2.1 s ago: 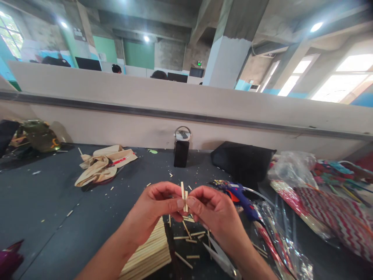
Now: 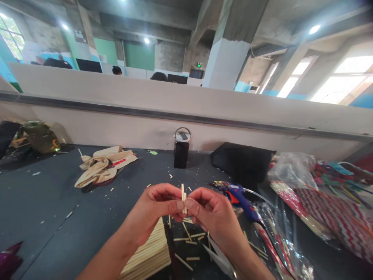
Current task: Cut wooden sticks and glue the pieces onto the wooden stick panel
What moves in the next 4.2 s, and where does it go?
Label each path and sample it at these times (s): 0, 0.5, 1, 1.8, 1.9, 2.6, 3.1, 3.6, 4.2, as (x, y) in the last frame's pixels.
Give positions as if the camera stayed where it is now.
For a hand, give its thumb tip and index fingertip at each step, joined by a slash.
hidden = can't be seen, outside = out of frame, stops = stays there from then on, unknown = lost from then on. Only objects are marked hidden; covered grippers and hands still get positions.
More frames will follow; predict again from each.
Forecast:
glued pair of wooden sticks: (184, 198) (182, 196) (176, 188) (179, 191) (179, 190) (177, 194) (174, 193) (176, 196) (177, 197)
left hand: (188, 204)/(185, 201) (184, 200)/(182, 197) (179, 194)/(177, 189) (183, 198)/(180, 194) (182, 198)/(180, 194) (181, 198)/(176, 171) (178, 196)/(174, 168) (179, 200)/(177, 169) (180, 201)/(178, 170)
right hand: (183, 201)/(186, 208) (186, 196)/(184, 203) (182, 205)/(182, 203) (182, 203)/(182, 208) (183, 203)/(183, 207) (181, 204)/(183, 210) (180, 209)/(179, 209) (181, 210)/(181, 216) (181, 210)/(182, 216)

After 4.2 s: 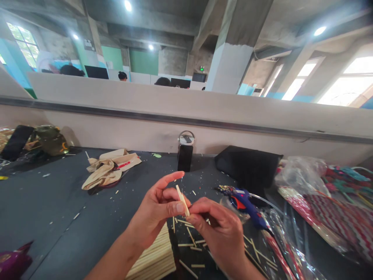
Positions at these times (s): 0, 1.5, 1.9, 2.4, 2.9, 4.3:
glued pair of wooden sticks: (183, 201) hidden hidden hidden hidden (198, 228)
left hand: (187, 206)/(184, 174) (176, 186)/(169, 198) (178, 190)/(175, 198) (185, 199)/(184, 198) (199, 225)/(196, 230) (188, 222)/(190, 229)
right hand: (187, 215)/(188, 220) (211, 251)/(212, 258) outside (205, 259)/(202, 264) (211, 256)/(208, 260) (206, 245)/(209, 255)

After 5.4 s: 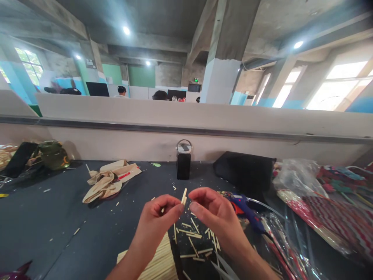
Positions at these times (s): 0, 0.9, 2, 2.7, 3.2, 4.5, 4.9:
glued pair of wooden sticks: (184, 198) (189, 201) (191, 203) (188, 200) (189, 202) (175, 191) (188, 202)
short wooden stick: (163, 211) (169, 217) (170, 221) (166, 219) (166, 220) (155, 209) (164, 222)
left hand: (184, 205)/(181, 215) (190, 211)/(187, 224) (196, 213)/(189, 228) (189, 211)/(189, 222) (191, 214)/(190, 221) (180, 201)/(181, 206) (193, 215)/(190, 226)
right hand: (190, 204)/(189, 199) (190, 201)/(188, 203) (191, 200)/(191, 209) (191, 203)/(185, 199) (190, 206)/(188, 211) (254, 184)/(239, 195) (188, 211)/(184, 210)

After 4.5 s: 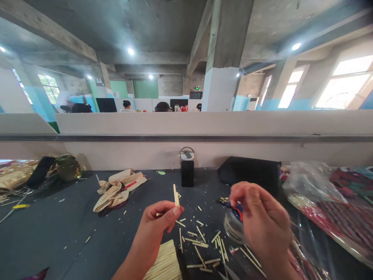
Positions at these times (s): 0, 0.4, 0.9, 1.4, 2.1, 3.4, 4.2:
glued pair of wooden sticks: (176, 197) (189, 207) (184, 215) (187, 208) (203, 201) (203, 239) (178, 209)
short wooden stick: (159, 215) (167, 227) (167, 212) (167, 210) (184, 220) hidden (166, 207)
short wooden stick: hidden hidden hidden hidden hidden (200, 244) (176, 218)
left hand: (181, 206)/(183, 212) (194, 220)/(191, 231) (180, 210)/(183, 205) (173, 208)/(176, 208) (194, 222)/(196, 234) (177, 215)/(184, 209) (173, 208)/(175, 214)
right hand: (248, 188)/(235, 199) (188, 216)/(186, 215) (183, 219)/(185, 226) (184, 215)/(186, 221) (201, 207)/(201, 213) (207, 251)/(211, 261) (175, 220)/(185, 223)

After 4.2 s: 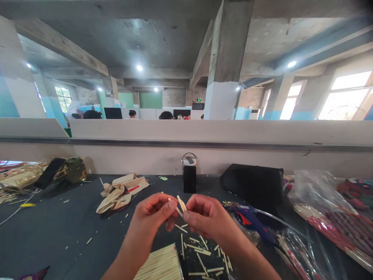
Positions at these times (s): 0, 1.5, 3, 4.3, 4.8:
glued pair of wooden sticks: (182, 205) (181, 214) (181, 201) (188, 192) (170, 215)
short wooden stick: (171, 201) (168, 198) hidden (163, 193) (153, 189)
short wooden stick: (180, 212) (177, 204) (177, 207) (169, 190) (160, 185)
left hand: (177, 202)/(179, 209) (181, 206)/(183, 209) (174, 197)/(179, 202) (171, 196)/(174, 203) (162, 189)/(165, 196)
right hand: (179, 214)/(188, 218) (177, 220)/(186, 225) (179, 213)/(186, 220) (185, 204)/(187, 214) (172, 227)/(175, 237)

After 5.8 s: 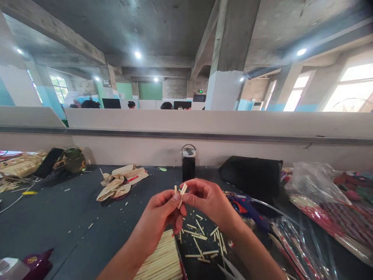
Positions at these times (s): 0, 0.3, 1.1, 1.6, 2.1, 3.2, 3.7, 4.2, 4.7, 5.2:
glued pair of wooden sticks: (183, 193) (185, 198) (186, 203) (184, 198) (185, 202) (160, 241) (165, 226) (157, 243) stops
short wooden stick: (176, 191) (178, 192) hidden hidden hidden hidden (147, 263) stops
short wooden stick: (184, 189) (188, 191) (188, 194) (188, 197) (186, 194) (157, 235) (148, 211) (160, 186) (157, 189) (159, 186)
left hand: (184, 194)/(185, 206) (184, 194)/(189, 209) (189, 203)/(192, 217) (190, 205)/(187, 219) (185, 198)/(186, 214) (158, 241)/(158, 248) (153, 216)/(152, 222) (164, 194)/(164, 193) (162, 197)/(160, 195) (161, 194)/(164, 186)
right hand: (180, 195)/(181, 191) (185, 191)/(184, 195) (182, 196)/(187, 201) (185, 205)/(185, 203) (185, 196)/(184, 199) (156, 236)/(163, 239) (162, 219)/(168, 227) (174, 247)/(177, 240) (258, 216)/(258, 214) unknown

